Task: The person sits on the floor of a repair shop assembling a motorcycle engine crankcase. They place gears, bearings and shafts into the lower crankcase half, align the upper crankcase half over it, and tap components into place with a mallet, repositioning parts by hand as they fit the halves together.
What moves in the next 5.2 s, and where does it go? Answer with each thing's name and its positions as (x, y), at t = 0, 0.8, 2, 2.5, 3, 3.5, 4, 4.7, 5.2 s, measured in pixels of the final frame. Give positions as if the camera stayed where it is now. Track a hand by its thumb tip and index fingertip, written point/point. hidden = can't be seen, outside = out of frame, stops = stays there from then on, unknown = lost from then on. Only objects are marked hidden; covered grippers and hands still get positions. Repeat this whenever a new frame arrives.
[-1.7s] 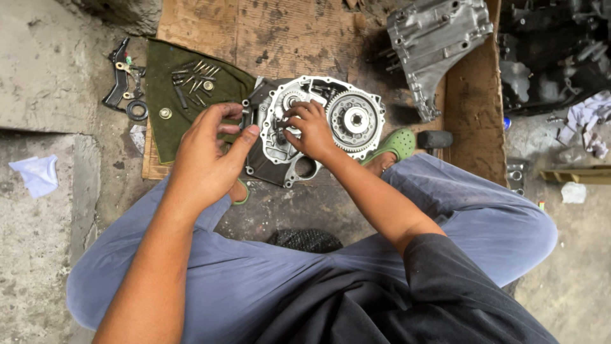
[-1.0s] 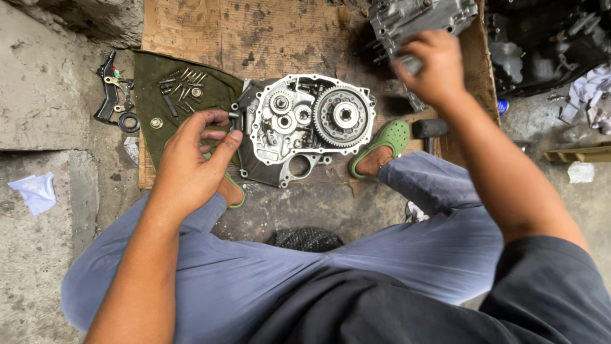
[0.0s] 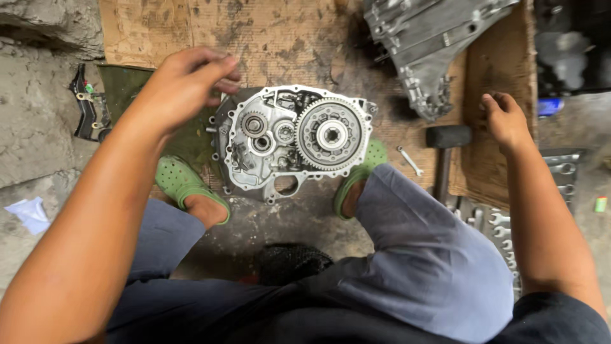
small steel gear: (254, 123) (254, 123) (254, 123) (254, 123) (254, 123) (254, 123) (254, 123) (250, 133) (243, 131)
right hand: (484, 93)/(487, 91) (449, 101)/(432, 108) (448, 99)/(433, 103) (437, 89)/(420, 92) (443, 82)/(424, 82) (449, 89)/(428, 94) (457, 102)/(468, 107) (452, 118)/(464, 118) (449, 119)/(460, 119)

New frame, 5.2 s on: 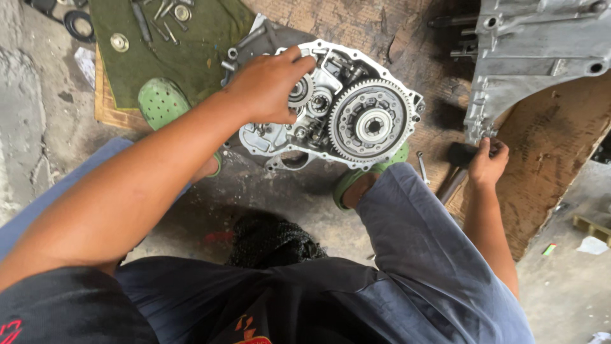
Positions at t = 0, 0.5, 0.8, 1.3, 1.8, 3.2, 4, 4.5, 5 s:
small steel gear: (298, 88) (286, 73) (291, 72) (275, 79) (277, 81) (294, 35) (297, 89) (292, 81) (286, 74)
left hand: (291, 119)/(311, 64) (289, 98)/(291, 66) (282, 65)/(309, 75) (272, 61)/(276, 67) (278, 66)/(285, 66) (298, 18)/(309, 25) (305, 85)/(307, 78) (295, 70)/(293, 66) (264, 46)/(266, 37)
right hand: (486, 135)/(493, 139) (485, 135)/(489, 138) (484, 137)/(487, 140) (481, 137)/(485, 139) (481, 139)/(485, 140) outside (582, 112)/outside (491, 167)/(510, 155) (465, 165)/(478, 157)

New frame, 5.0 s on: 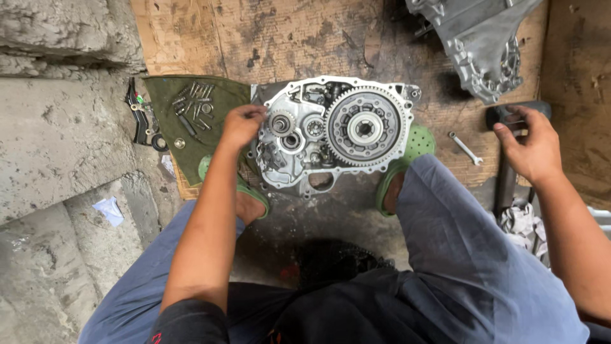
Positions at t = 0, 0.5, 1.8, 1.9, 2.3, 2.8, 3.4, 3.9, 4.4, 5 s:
left hand: (264, 111)/(265, 104) outside (216, 71)/(231, 81) (221, 107)/(235, 116) (231, 117)/(243, 129) (242, 110)/(232, 124) (243, 119)/(237, 127) (240, 161)/(256, 176) (245, 153)/(250, 166) (264, 116)/(260, 124)
right hand: (498, 129)/(512, 115) (521, 50)/(532, 57) (425, 108)/(425, 106) (423, 103)/(416, 108) (424, 99)/(417, 101) (412, 97)/(422, 96) (403, 97)/(415, 94) (420, 71)/(440, 61) (394, 70)/(432, 70) (418, 85)/(400, 86)

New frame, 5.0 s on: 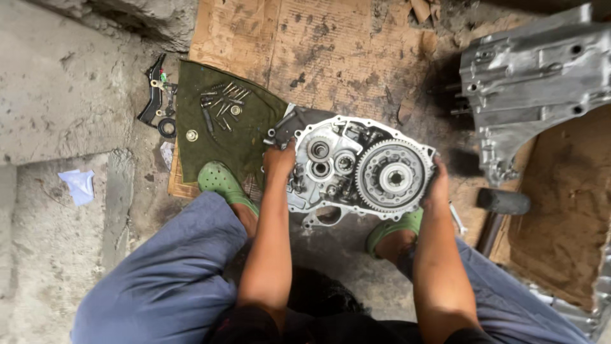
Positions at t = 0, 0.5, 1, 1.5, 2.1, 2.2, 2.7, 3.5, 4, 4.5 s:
crankcase half with large ring gear: (351, 167) (331, 123) (316, 106) (323, 103) stops
deep silver crankcase half with shafts: (533, 84) (533, 84) (533, 84) (533, 84) (536, 90) (527, 88) (527, 90) (526, 115) (487, 170) (482, 221)
left hand: (295, 137)/(284, 142) (264, 86)/(256, 96) (251, 69)/(249, 78) outside/(348, 9) (502, 8)/(471, 32) (514, 14)/(479, 41) (527, 21)/(503, 46) (495, 37)/(481, 66) (421, 108)/(423, 134) (396, 166)/(400, 195)
right hand: (437, 155)/(420, 150) (424, 117)/(406, 113) (416, 79)/(393, 89) (586, 152)/(565, 153) (488, 144)/(511, 136) (482, 149)/(507, 140) (479, 150)/(505, 137) (501, 185)/(508, 162) (502, 228)/(482, 212) (488, 279)/(485, 248)

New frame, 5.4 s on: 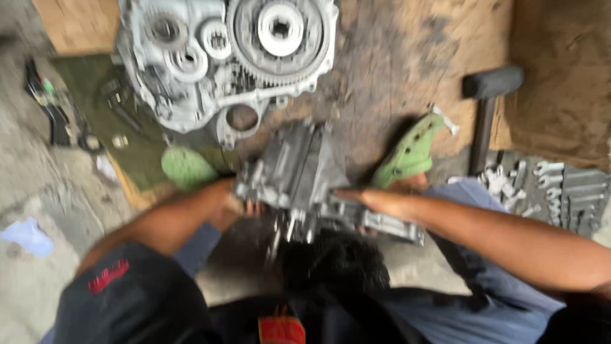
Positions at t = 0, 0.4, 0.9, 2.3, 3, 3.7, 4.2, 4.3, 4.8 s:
deep silver crankcase half with shafts: (305, 182) (317, 179) (347, 164) (349, 128) (360, 140) (354, 129) (352, 132) (348, 128) (344, 124)
left hand: (268, 193)/(277, 208) (259, 166)/(278, 181) (238, 118)/(269, 132) (255, 134)/(264, 134) (264, 113)/(267, 101) (259, 125)/(268, 131) (249, 118)/(257, 118) (249, 111)/(260, 122) (210, 67)/(168, 24)
right hand: (334, 194)/(336, 219) (341, 176)/(343, 205) (408, 88)/(386, 127) (392, 17)/(404, 17) (442, 53)/(447, 58) (406, 21)/(415, 28) (408, 31)/(418, 38) (408, 23)/(422, 34) (407, 21)/(416, 30)

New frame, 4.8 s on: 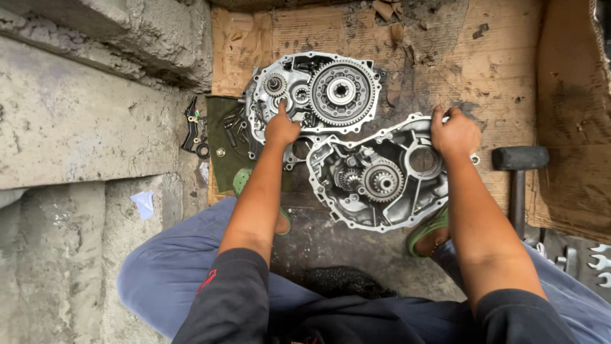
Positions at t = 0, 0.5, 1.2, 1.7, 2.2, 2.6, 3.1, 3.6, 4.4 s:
small steel gear: (275, 84) (275, 84) (275, 84) (275, 84) (274, 87) (277, 90) (280, 90) (278, 87) (332, 203)
left hand: (297, 122)/(281, 96) (297, 121)/(277, 100) (297, 120)/(278, 102) (297, 107)/(283, 95) (285, 91)/(267, 73) (286, 95)/(266, 74) (293, 99)/(274, 76) (293, 93)/(272, 79) (343, 217)/(329, 186)
right hand: (438, 108)/(448, 117) (442, 109)/(452, 117) (439, 109)/(449, 119) (438, 110)/(448, 119) (439, 114)/(449, 125) (442, 117)/(452, 126) (441, 118)/(451, 129) (442, 119)/(452, 129) (436, 119)/(460, 114)

